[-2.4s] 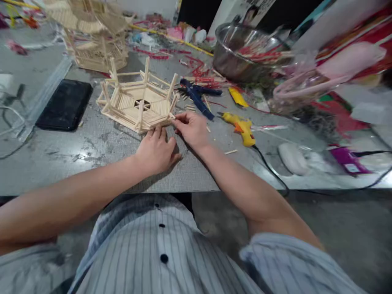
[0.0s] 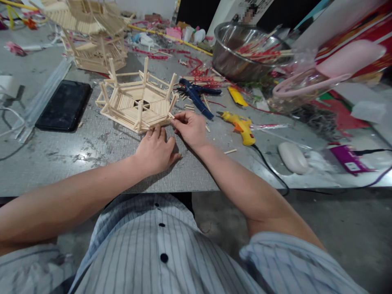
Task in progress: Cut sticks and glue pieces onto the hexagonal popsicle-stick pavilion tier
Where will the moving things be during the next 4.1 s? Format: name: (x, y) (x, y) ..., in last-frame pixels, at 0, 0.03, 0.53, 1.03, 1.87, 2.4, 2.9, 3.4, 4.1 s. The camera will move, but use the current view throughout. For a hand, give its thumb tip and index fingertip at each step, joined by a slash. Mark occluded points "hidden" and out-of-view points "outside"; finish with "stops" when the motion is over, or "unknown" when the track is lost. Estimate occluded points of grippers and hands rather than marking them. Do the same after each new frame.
thin wooden stick: hidden hidden hidden hidden hidden (217, 80) (203, 114) (174, 129) (164, 124)
left hand: (178, 153)/(168, 142) (178, 154)/(168, 142) (178, 154)/(167, 142) (178, 153)/(167, 141) (185, 162)/(176, 160) (184, 162)/(174, 161) (182, 161)/(174, 160) (182, 172)/(174, 172) (181, 171)/(174, 171)
right hand: (167, 118)/(172, 120) (167, 118)/(172, 120) (168, 120)/(171, 119) (169, 121)/(173, 116) (205, 102)/(206, 96) (221, 91)/(223, 86) (198, 119)/(200, 113) (173, 129)/(173, 131) (164, 124)/(164, 127)

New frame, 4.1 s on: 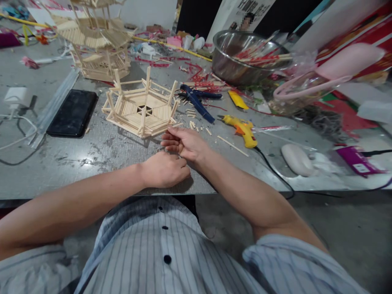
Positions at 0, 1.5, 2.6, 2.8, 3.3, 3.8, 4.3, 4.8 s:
thin wooden stick: (167, 128) (168, 128) (172, 130) (189, 125) (191, 109) (197, 136) (193, 131) (189, 127)
yellow hot glue gun: (242, 128) (242, 128) (242, 128) (242, 128) (242, 128) (250, 122) (278, 119) (278, 119)
left hand: (184, 174)/(177, 174) (185, 172)/(178, 173) (195, 162)/(196, 159) (194, 132)/(199, 120) (194, 113)/(190, 120) (195, 139)/(196, 140) (193, 134)/(192, 139) (192, 127)/(188, 137)
right hand: (167, 129)/(167, 132) (167, 127)/(167, 130) (170, 130)/(174, 135) (177, 135)/(179, 140) (203, 108)/(200, 111) (238, 129)/(249, 121) (200, 104)/(202, 103) unknown

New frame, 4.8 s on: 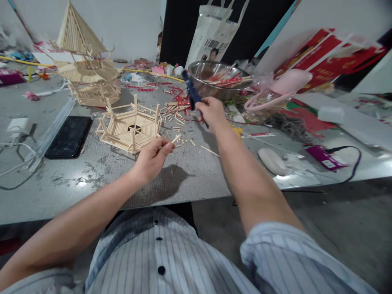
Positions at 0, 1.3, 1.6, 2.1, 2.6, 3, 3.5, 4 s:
blue cutting pliers: hidden (213, 119) (187, 138) (181, 143) stops
left hand: (173, 143)/(172, 151) (174, 148)/(174, 156) (169, 142)/(170, 150) (172, 142)/(166, 154) (173, 142)/(166, 153) (173, 142)/(168, 151) (168, 142)/(162, 149) (173, 142)/(167, 152)

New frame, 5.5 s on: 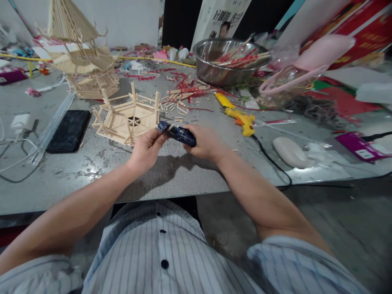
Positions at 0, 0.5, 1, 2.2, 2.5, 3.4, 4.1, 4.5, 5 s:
blue cutting pliers: (178, 134) (180, 135) (179, 135) (194, 123) stops
thin wooden stick: (165, 132) (167, 134) (165, 133) (170, 140) (172, 142) (175, 141) (142, 141) stops
left hand: (171, 133)/(165, 143) (173, 135)/(169, 145) (173, 132)/(169, 143) (170, 141)/(172, 149) (170, 141)/(173, 150) (169, 148)/(171, 134) (128, 120)/(117, 131) (127, 122)/(117, 132) (133, 131)/(134, 121)
right hand: (185, 146)/(178, 134) (186, 147)/(178, 134) (185, 146)/(181, 138) (177, 137)/(168, 130) (177, 138)/(172, 138) (175, 132)/(175, 136) (142, 143)/(139, 148) (141, 143)/(139, 148) (145, 135)/(146, 135)

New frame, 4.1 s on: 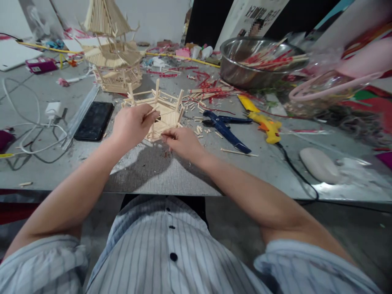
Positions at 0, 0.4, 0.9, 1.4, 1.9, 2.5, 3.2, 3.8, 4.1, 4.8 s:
thin wooden stick: (163, 136) (163, 136) (168, 134) (178, 131) (176, 135) (171, 134) stops
left hand: (154, 113)/(143, 123) (152, 115)/(143, 124) (158, 124)/(159, 114) (159, 133)/(165, 118) (144, 120)/(151, 112) (145, 122)/(152, 116) (145, 122)/(152, 118) (146, 121)/(153, 118) (148, 123)/(153, 116) (165, 138)/(165, 129)
right hand: (163, 138)/(159, 142) (161, 138)/(159, 143) (169, 130)/(169, 130) (184, 123)/(186, 125) (184, 132)/(187, 125) (180, 130)/(186, 123) (178, 130)/(185, 121) stops

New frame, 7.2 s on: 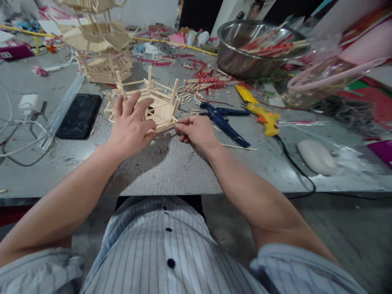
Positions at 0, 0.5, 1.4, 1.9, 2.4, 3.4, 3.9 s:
thin wooden stick: (165, 127) (165, 127) (165, 127) (165, 127) (164, 127) (185, 133) (185, 132)
left hand: (154, 132)/(149, 131) (153, 133)/(150, 130) (154, 130)/(149, 130) (154, 131)/(150, 131) (152, 138)/(154, 126) (177, 140)/(173, 145) (186, 134)/(184, 140)
right hand: (174, 127)/(175, 127) (172, 126)/(177, 124) (172, 125)/(175, 122) (173, 125)/(175, 122) (174, 125)/(175, 122) (181, 130)/(190, 127) (242, 103)/(241, 104)

